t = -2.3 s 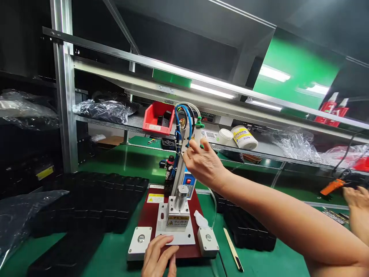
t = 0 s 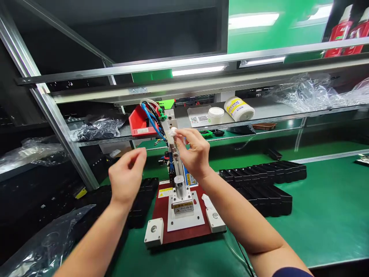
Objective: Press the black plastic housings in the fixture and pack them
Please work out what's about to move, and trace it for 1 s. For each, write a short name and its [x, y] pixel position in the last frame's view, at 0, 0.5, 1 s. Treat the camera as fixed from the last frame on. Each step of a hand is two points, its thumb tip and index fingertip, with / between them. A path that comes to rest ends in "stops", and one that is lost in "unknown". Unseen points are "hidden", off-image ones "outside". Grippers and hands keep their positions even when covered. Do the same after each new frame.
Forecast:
small white wad of cloth: [174, 132] [147, 132] hidden
blue air hose: [152, 121] [144, 117] [150, 123]
left hand: [148, 154]/[147, 151] [145, 117]/[146, 124] [143, 115]/[145, 123]
right hand: [177, 136]/[171, 133] [150, 136]/[147, 140] [159, 155]/[156, 159]

